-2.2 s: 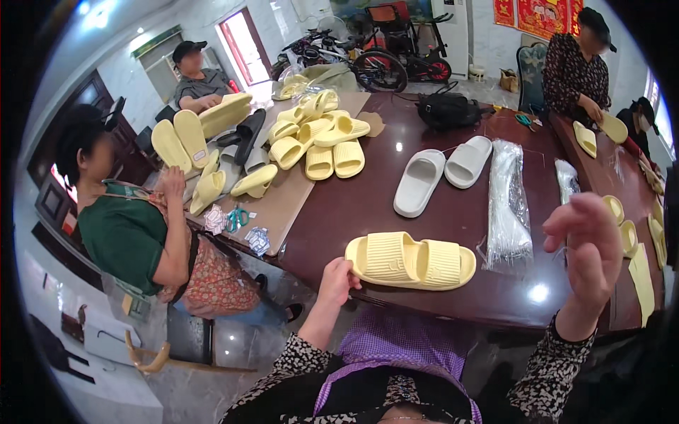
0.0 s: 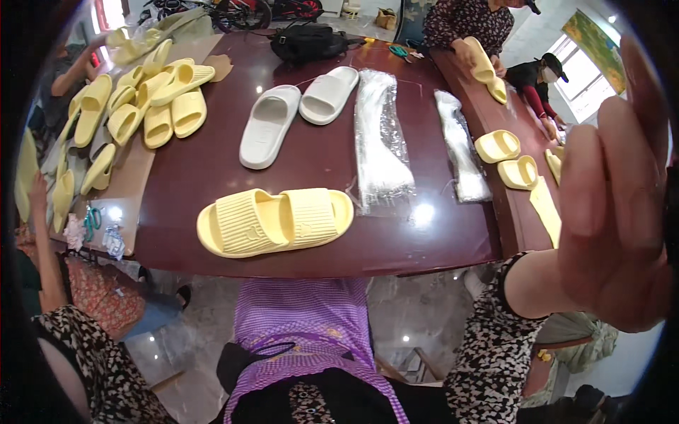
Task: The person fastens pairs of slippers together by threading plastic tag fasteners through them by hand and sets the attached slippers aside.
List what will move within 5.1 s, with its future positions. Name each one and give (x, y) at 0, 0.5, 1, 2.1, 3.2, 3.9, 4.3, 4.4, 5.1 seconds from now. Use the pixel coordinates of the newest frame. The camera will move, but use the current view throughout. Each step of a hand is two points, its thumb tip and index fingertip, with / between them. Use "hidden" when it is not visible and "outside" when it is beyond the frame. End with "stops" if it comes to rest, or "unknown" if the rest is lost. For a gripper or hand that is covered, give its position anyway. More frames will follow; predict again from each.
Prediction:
thin plastic tag fastener: hidden hidden hidden (377, 196) (425, 265) (508, 280) (448, 277) (450, 277) (416, 272)
right hand: (626, 252)/(606, 126) (491, 183)/(482, 154) (378, 201)/(381, 200) (375, 204)/(377, 202) (448, 295)/(448, 293) (497, 317)/(497, 317) (464, 302)/(465, 303) (463, 304)/(464, 305) (453, 276)/(454, 277)

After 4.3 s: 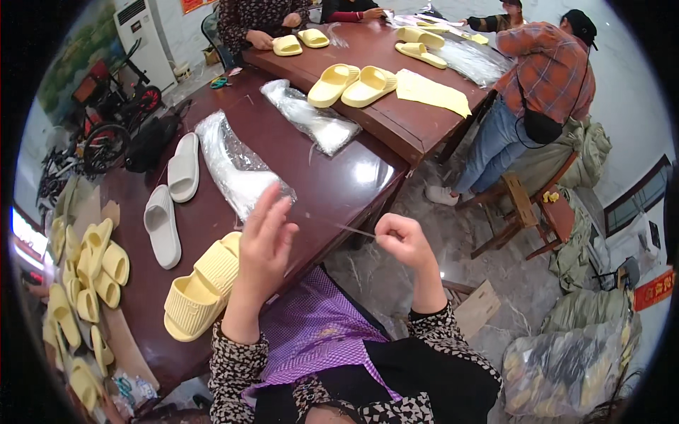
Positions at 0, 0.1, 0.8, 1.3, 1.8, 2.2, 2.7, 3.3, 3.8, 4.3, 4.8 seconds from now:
yellow ribbed slipper: (195, 301) (195, 301) (195, 301) (195, 301) (197, 308) (198, 303) (194, 308) (195, 329) (200, 309) stops
yellow ribbed slipper: (219, 268) (219, 268) (219, 268) (219, 268) (217, 275) (219, 270) (209, 263) (245, 242) (223, 270) stops
thin plastic tag fastener: (350, 229) (334, 233) (298, 254) (285, 266) (161, 303) (148, 275) hidden hidden hidden (224, 283) (249, 299)
left hand: (283, 222)/(279, 200) (292, 234)/(291, 218) (253, 275)/(246, 265) (250, 295)/(244, 288) (166, 332)/(167, 328) (171, 321)/(172, 316) (170, 339)/(169, 333) (146, 330)/(147, 327) (159, 262)/(159, 261) (220, 291)/(223, 288) (244, 315)/(239, 307)
right hand: (385, 236)/(386, 237) (379, 241)/(381, 241) (348, 227)/(348, 227) (338, 233)/(337, 233) (247, 262)/(246, 254) (242, 265)/(241, 253) (239, 241)/(238, 228) (259, 182)/(251, 177) (216, 205)/(213, 197) (226, 272)/(221, 271) (249, 277)/(252, 282)

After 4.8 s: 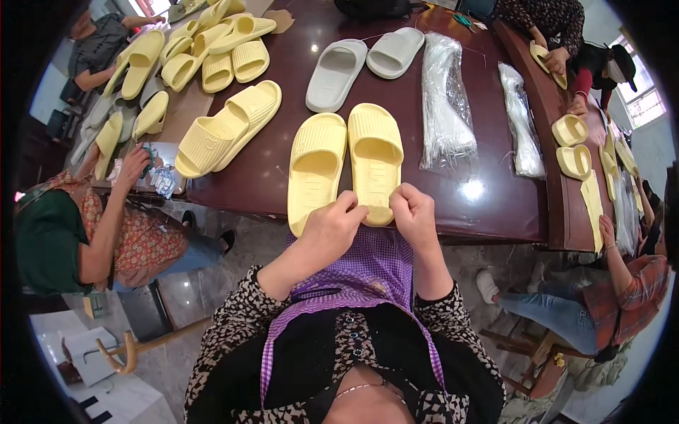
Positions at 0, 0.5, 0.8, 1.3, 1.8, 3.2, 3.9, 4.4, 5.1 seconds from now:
thin plastic tag fastener: (378, 213) (365, 239) (375, 232) (365, 162) (375, 145) hidden hidden hidden hidden
left hand: (360, 220)/(363, 211) (357, 263)/(364, 257) (361, 250)/(365, 244) (355, 178)/(354, 179) (354, 175)/(352, 178) (341, 173)/(339, 164) (338, 171)/(337, 163) (344, 171)/(341, 162) (332, 173)/(329, 162)
right hand: (397, 196)/(393, 202) (390, 235)/(393, 238) (390, 219)/(393, 224) (379, 158)/(385, 164) (401, 109)/(407, 115) (333, 114)/(332, 111) (335, 108)/(338, 107) (322, 110)/(321, 109) (297, 125)/(296, 123)

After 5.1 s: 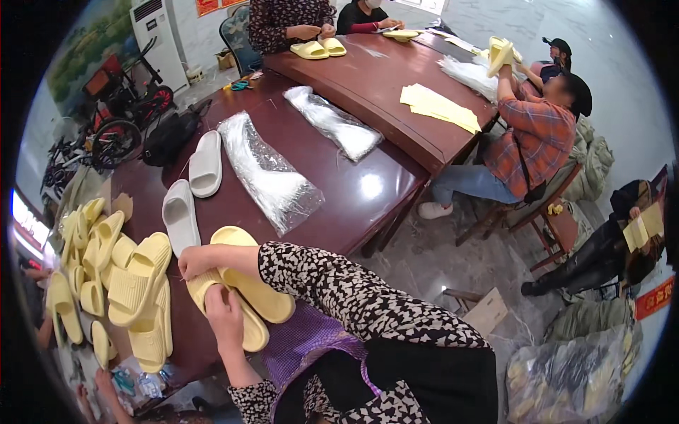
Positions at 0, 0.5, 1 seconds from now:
thin plastic tag fastener: hidden (185, 267) (195, 251)
left hand: (231, 294)/(223, 289) (196, 293)/(188, 283) (188, 249)/(193, 245)
right hand: (189, 280)/(187, 279) (185, 251)/(184, 248) (206, 260)/(203, 256)

